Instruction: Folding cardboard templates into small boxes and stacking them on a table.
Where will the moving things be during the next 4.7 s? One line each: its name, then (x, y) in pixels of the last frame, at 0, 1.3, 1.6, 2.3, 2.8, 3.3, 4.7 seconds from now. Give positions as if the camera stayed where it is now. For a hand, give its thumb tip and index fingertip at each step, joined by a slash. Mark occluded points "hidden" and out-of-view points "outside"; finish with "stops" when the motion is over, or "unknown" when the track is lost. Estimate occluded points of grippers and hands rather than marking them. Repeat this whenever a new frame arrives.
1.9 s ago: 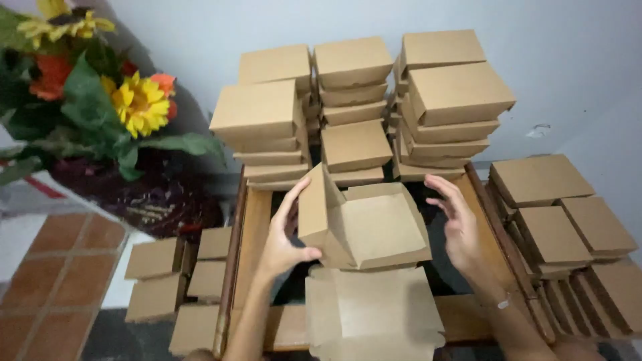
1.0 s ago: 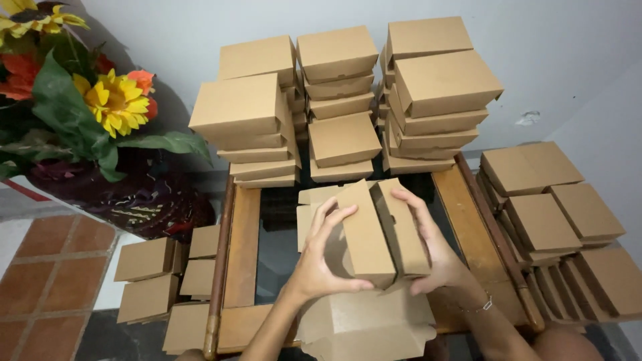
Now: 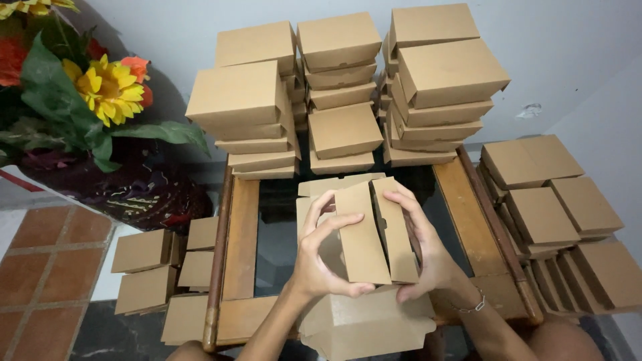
small brown cardboard box: (375, 233) (380, 236) (370, 247) (355, 221) (355, 220) (358, 208) (354, 217)
left hand: (372, 286)/(359, 219) (357, 286)/(345, 196) (344, 235)/(342, 178) (333, 216)/(309, 177) (333, 216)/(309, 181) (339, 217)/(314, 174) (333, 263)/(330, 203)
right hand: (400, 303)/(384, 195) (418, 297)/(388, 194) (430, 250)/(379, 197) (389, 223)/(392, 177) (388, 220)/(390, 178) (392, 213)/(397, 171) (373, 259)/(378, 197)

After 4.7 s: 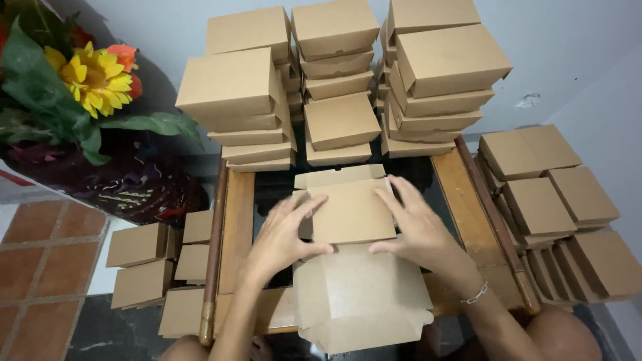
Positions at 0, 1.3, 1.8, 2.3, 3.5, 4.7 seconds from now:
left hand: (330, 258)/(327, 197) (337, 249)/(313, 182) (342, 253)/(315, 185) (340, 255)/(312, 187) (340, 256)/(292, 174) (347, 236)/(298, 170)
right hand: (370, 253)/(375, 191) (328, 242)/(313, 212) (401, 243)/(383, 228) (376, 205)/(384, 196) (304, 222)/(300, 218) (367, 239)/(370, 199)

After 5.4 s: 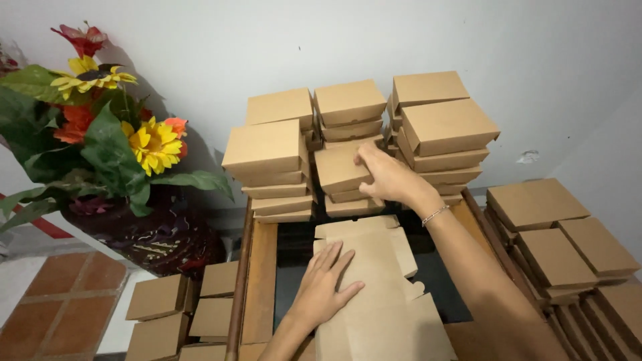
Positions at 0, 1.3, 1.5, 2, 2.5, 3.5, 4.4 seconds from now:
left hand: (362, 284)/(352, 251) (327, 245)/(332, 223) (320, 245)/(331, 228) (318, 242)/(329, 234) (316, 246)/(328, 244) (361, 278)/(346, 249) (363, 286)/(344, 251)
right hand: (363, 186)/(359, 169) (380, 238)/(377, 216) (381, 237)/(377, 221) (388, 234)/(380, 227) (391, 237)/(384, 240) (396, 244)/(380, 240) (391, 249)/(377, 242)

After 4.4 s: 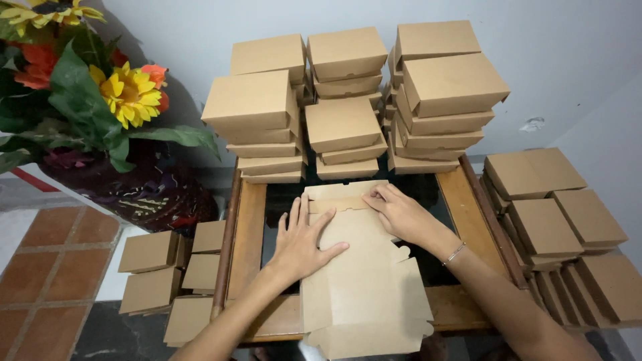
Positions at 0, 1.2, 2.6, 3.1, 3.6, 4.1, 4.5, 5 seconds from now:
brown cardboard box template: (359, 257) (358, 257) (359, 258) (358, 258) (359, 257) (360, 254) (361, 245) (358, 233)
left hand: (349, 247)/(332, 212) (349, 248)/(335, 213) (333, 232)/(322, 203) (317, 211)/(314, 195) (314, 204)/(317, 197) (333, 240)/(328, 216) (350, 255)/(351, 243) (348, 258)/(341, 223)
right hand: (380, 212)/(366, 204) (330, 208)/(319, 210) (387, 211)/(389, 193) (389, 190)/(384, 189) (384, 201)/(381, 188) (379, 185)/(375, 184) (379, 169)/(372, 168) (378, 164)/(364, 161)

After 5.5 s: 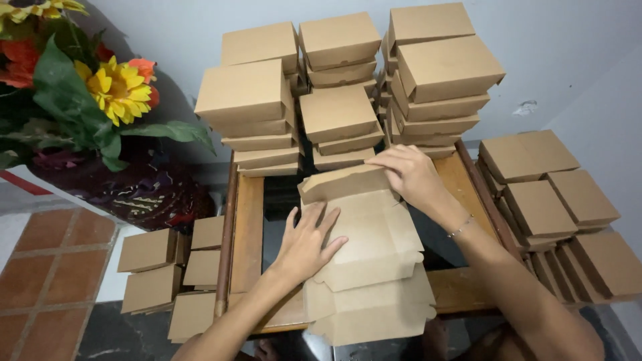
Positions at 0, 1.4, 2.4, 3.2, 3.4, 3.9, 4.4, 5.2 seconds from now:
brown cardboard box template: (361, 226) (351, 229) (353, 236) (359, 232) stops
left hand: (346, 240)/(338, 209) (294, 198)/(300, 205) (333, 232)/(320, 207) (372, 262)/(372, 218) (372, 262)/(376, 221) (372, 261)/(377, 221) (372, 261)/(372, 230) (373, 262)/(371, 220)
right hand: (386, 166)/(369, 165) (385, 246)/(371, 228) (380, 256)/(376, 241) (380, 198)/(389, 200) (374, 197)/(388, 195) (342, 201)/(361, 185) (308, 207)/(326, 188) (365, 200)/(388, 190)

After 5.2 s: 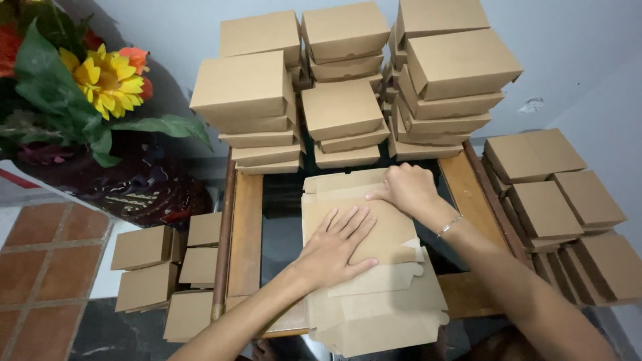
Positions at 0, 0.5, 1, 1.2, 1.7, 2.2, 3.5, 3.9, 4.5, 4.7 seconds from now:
brown cardboard box template: (361, 237) (361, 237) (361, 236) (361, 236) (360, 235) (363, 236) (363, 237) (365, 238) (361, 210) (363, 210)
left hand: (377, 266)/(375, 222) (374, 252)/(364, 211) (383, 259)/(364, 206) (402, 268)/(382, 199) (402, 269)/(392, 199) (365, 264)/(354, 199) (331, 244)/(324, 195) (322, 212)/(321, 205) (320, 174)/(325, 181) (317, 184)/(321, 193)
right hand: (368, 201)/(392, 190) (392, 199)/(420, 202) (383, 237)/(381, 211) (381, 236)/(381, 210) (381, 238)/(384, 214) (383, 238)/(383, 209) (408, 239)/(388, 205) (403, 194)/(393, 183) (366, 239)/(362, 213) (364, 240)/(359, 213)

